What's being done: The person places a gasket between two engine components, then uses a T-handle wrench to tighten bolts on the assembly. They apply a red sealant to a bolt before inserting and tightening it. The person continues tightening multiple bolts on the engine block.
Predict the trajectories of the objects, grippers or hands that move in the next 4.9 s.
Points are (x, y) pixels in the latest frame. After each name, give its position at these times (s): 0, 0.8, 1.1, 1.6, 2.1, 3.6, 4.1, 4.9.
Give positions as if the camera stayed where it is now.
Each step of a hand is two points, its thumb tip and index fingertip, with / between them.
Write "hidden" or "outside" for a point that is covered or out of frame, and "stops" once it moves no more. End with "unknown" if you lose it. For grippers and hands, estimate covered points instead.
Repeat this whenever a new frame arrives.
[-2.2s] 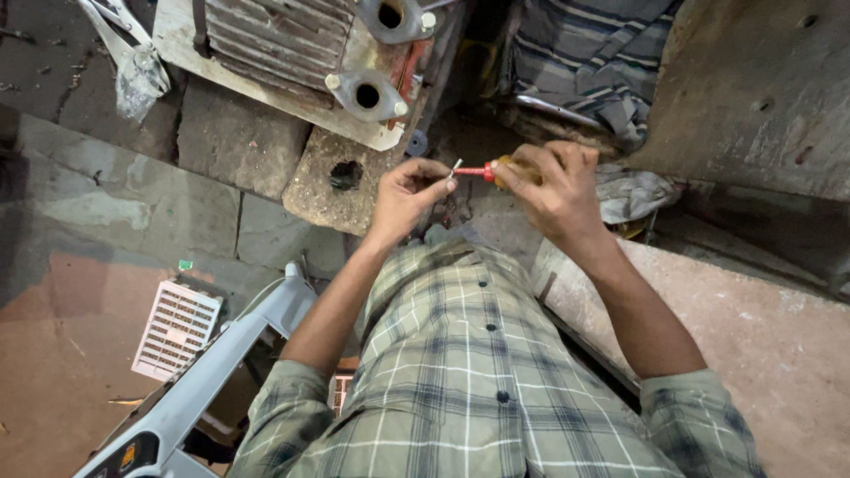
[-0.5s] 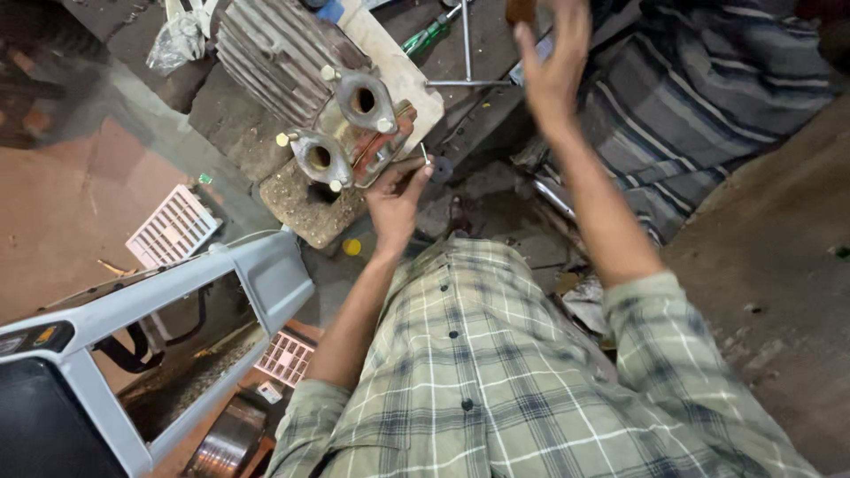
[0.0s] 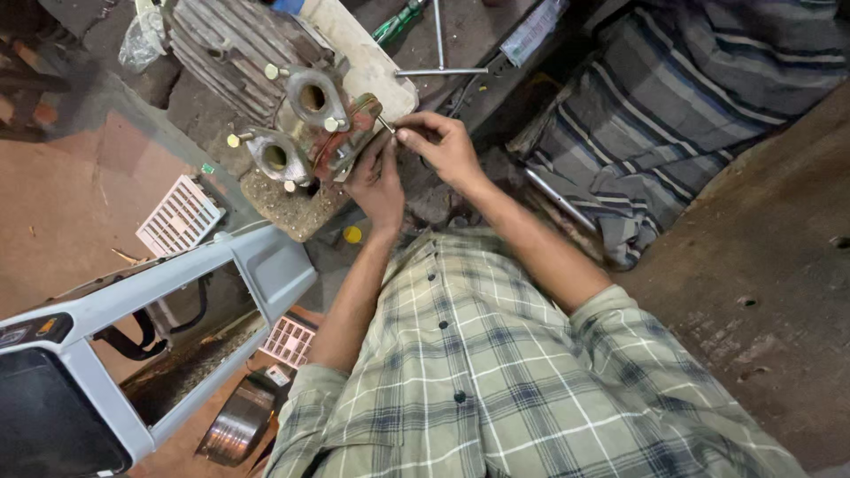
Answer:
small metal bolt: (386, 125) (381, 119) (382, 120) (387, 113) (391, 111) (399, 106) stops
left hand: (389, 144)/(385, 133) (384, 165)/(377, 149) (331, 185)/(329, 158) (318, 172)/(335, 136) (329, 159)/(347, 134) (334, 155)/(356, 132) (335, 150)/(359, 129) (352, 154)/(360, 134)
right hand: (404, 135)/(399, 125) (388, 128)/(387, 117) (389, 123)/(385, 120) (392, 110)/(380, 126) (396, 110)/(389, 131) (402, 103)/(397, 126) (396, 105)/(396, 120) (405, 110)/(407, 99)

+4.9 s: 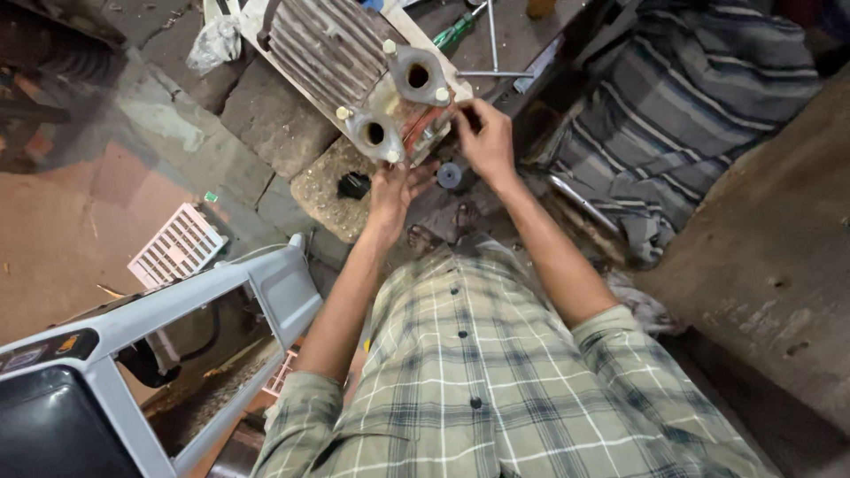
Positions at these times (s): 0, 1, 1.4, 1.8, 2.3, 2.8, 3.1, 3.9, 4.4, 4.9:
steel T-handle socket wrench: (493, 37) (493, 32) (525, 157) (497, 179) (498, 177) (508, 174) (509, 175) (508, 182) (509, 172) (504, 178)
left hand: (403, 156)/(405, 140) (432, 175)/(437, 170) (446, 154)/(459, 131) (432, 130)/(439, 111) (438, 134)/(446, 115) (440, 132)/(445, 111) (439, 133)/(445, 111) (454, 143)/(457, 119) (450, 138)/(443, 112) (452, 135)/(442, 108)
right hand: (456, 112)/(459, 102) (476, 78)/(484, 64) (575, 210)/(574, 205) (531, 233)/(530, 211) (536, 233)/(535, 213) (546, 229)/(541, 205) (557, 238)/(539, 214) (542, 220)/(535, 206) (539, 249)/(558, 222) (579, 224)/(548, 237)

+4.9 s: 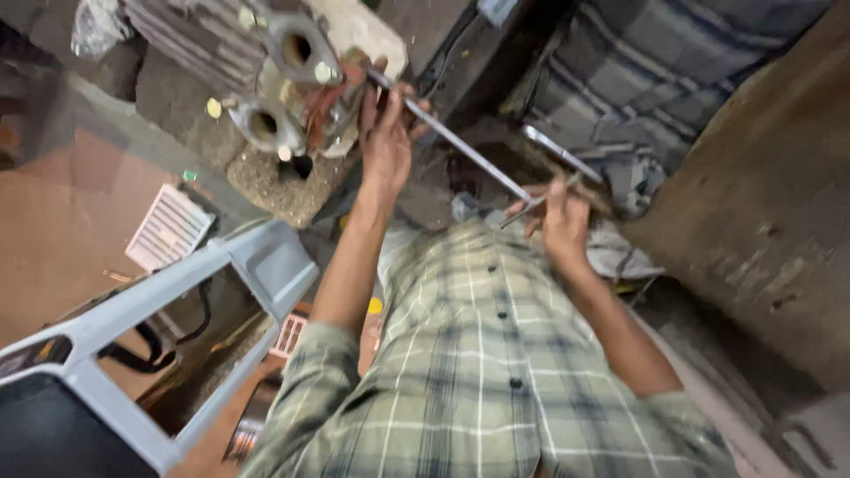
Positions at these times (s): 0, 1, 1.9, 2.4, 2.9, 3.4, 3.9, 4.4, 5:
steel T-handle socket wrench: (456, 141) (453, 146) (467, 135) (460, 125) (464, 139) (472, 146) (461, 135) stops
left hand: (392, 93)/(381, 60) (398, 101)/(378, 71) (464, 123)/(474, 121) (462, 121)/(469, 120) (457, 134)/(467, 128) (462, 131)/(469, 131) (510, 207)/(500, 183) (518, 225)/(526, 212) (576, 223)/(568, 203)
right hand: (552, 181)/(521, 196) (502, 199)/(505, 175) (522, 214)/(533, 183) (491, 193)/(507, 149) (537, 166)/(497, 178) (525, 214)/(532, 187) (519, 182)/(503, 167) (508, 190)/(502, 158) (516, 182)/(513, 197)

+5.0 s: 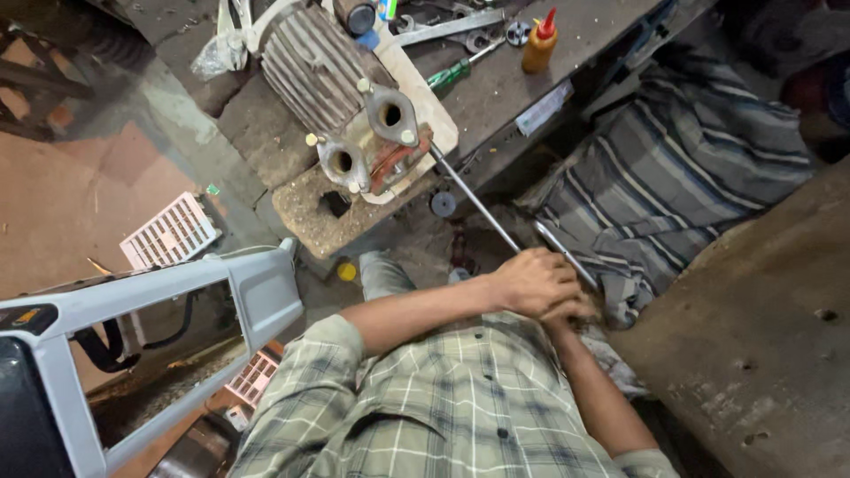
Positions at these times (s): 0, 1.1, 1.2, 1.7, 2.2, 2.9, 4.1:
steel T-handle socket wrench: (487, 215) (478, 224) (476, 223) (473, 214) (476, 221) (477, 224) (470, 228)
left hand: (579, 311)/(573, 292) (572, 277)/(562, 267) (569, 285)/(555, 275) (521, 259)/(550, 239) (534, 327)/(563, 304) (554, 301)/(578, 263) (529, 311)/(553, 310)
right hand: (527, 265)/(521, 278) (514, 319)/(520, 300) (531, 308)/(541, 298) (504, 288)/(528, 262) (520, 276)/(521, 276) (543, 267)/(515, 271) (542, 282)/(545, 287)

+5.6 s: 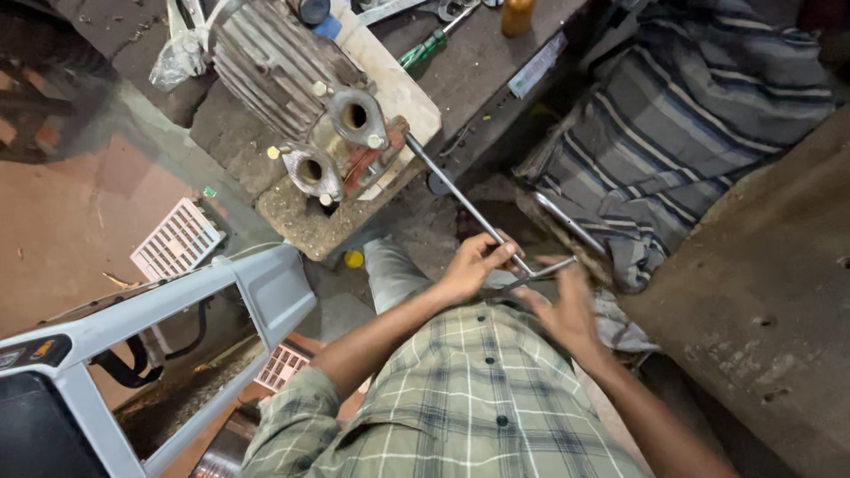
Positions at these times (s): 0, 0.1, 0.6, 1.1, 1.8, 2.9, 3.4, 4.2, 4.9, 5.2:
left hand: (512, 246)/(518, 254) (512, 250)/(518, 257) (508, 255)/(510, 257) (529, 284)/(516, 288) (541, 300)/(560, 268) (535, 224)/(531, 211) (497, 329)/(557, 311) (567, 297)/(548, 271) (567, 284)/(523, 267) (542, 254)/(545, 242)
right hand: (519, 294)/(544, 263) (538, 296)/(559, 273) (504, 265)/(520, 257) (520, 262)/(517, 234) (533, 246)/(512, 259) (493, 273)/(512, 248) (527, 261)/(534, 252) (540, 254)/(524, 248) (517, 311)/(533, 293) (505, 287)/(508, 274)

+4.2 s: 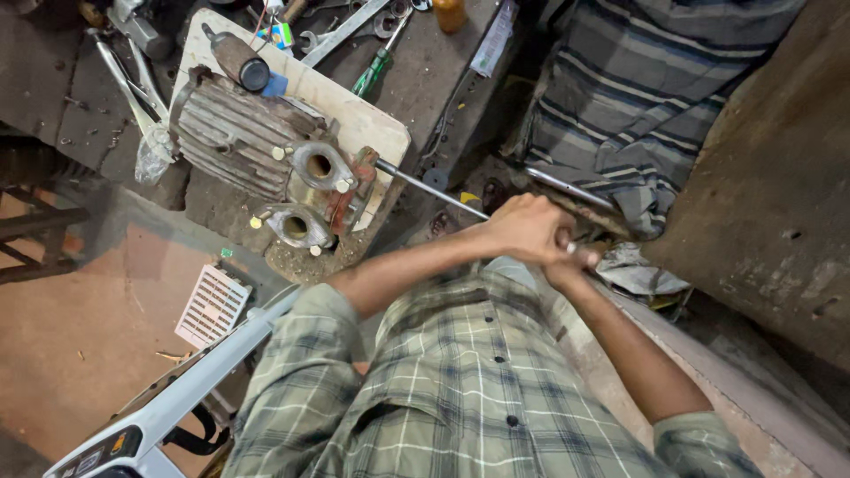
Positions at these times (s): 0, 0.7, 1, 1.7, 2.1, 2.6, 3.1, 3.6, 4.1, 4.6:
left hand: (581, 263)/(557, 240) (578, 250)/(532, 244) (545, 228)/(545, 215) (549, 268)/(581, 270) (556, 289)/(536, 262) (562, 264)/(537, 242) (520, 237)/(513, 233) (519, 281)/(549, 293) (545, 265)/(569, 283) (550, 300)/(564, 234)
right hand: (546, 225)/(530, 223) (540, 287)/(551, 265) (520, 268)/(518, 255) (530, 229)/(538, 216) (510, 251)/(515, 233) (517, 260)/(511, 255) (529, 268)/(517, 252) (514, 245)/(512, 225) (530, 245)/(522, 232) (521, 253)/(532, 229)

